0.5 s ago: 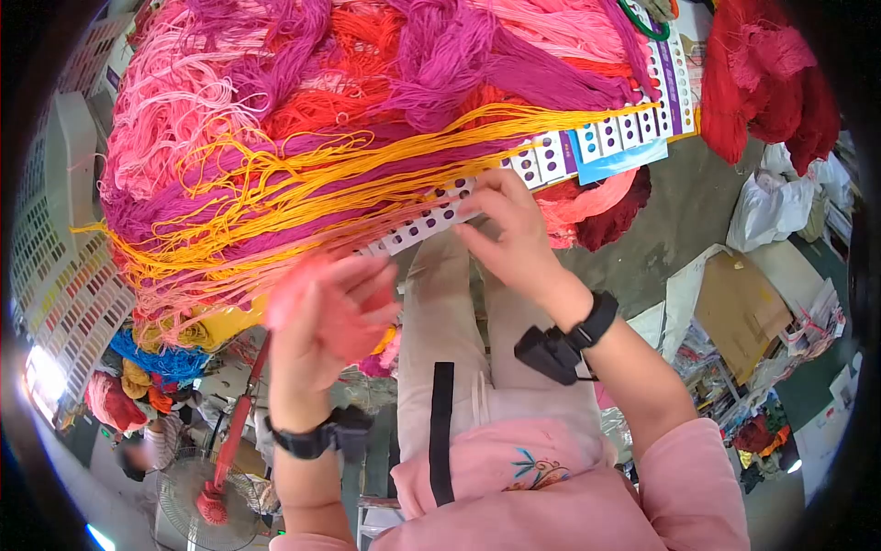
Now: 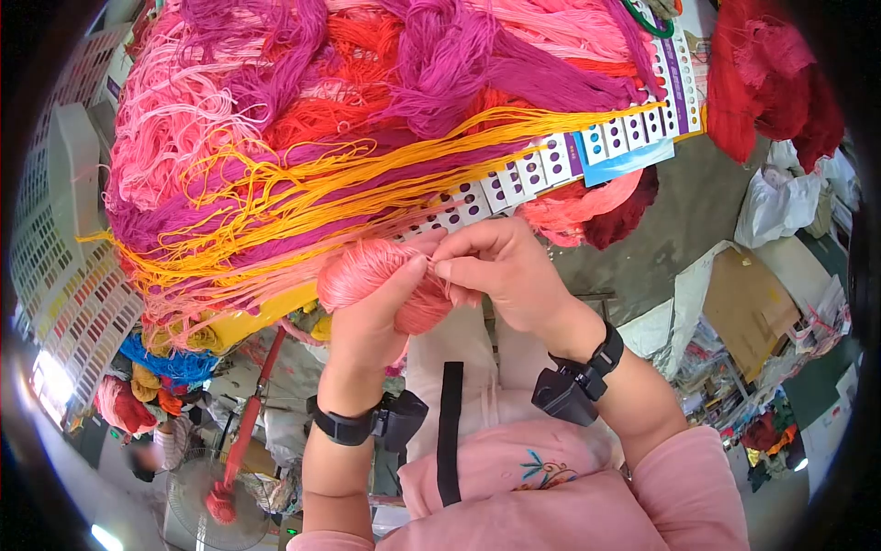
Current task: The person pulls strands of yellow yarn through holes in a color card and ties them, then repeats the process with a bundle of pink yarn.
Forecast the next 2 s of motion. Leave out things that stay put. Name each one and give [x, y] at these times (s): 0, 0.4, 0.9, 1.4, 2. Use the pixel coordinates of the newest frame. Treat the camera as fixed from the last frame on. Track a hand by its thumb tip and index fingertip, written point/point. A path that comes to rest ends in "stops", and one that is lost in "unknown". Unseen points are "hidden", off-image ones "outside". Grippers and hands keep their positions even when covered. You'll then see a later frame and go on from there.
pink yarn bundle: [379, 280] [390, 273] [375, 287] [383, 276] [423, 222]
pink yarn strand: [431, 262] [446, 252] [505, 238] [635, 136] [626, 142]
white color card with holes: [447, 214] [447, 214] [447, 214] [447, 214] [497, 194]
left hand: [398, 252]/[436, 235] [429, 263]/[445, 248] [339, 265]/[350, 280] [386, 251]/[405, 240] [483, 197]/[494, 204]
right hand: [443, 267]/[435, 268] [463, 259]/[454, 263] [579, 230]/[570, 229] [653, 155]/[644, 145] [505, 216]/[502, 188]

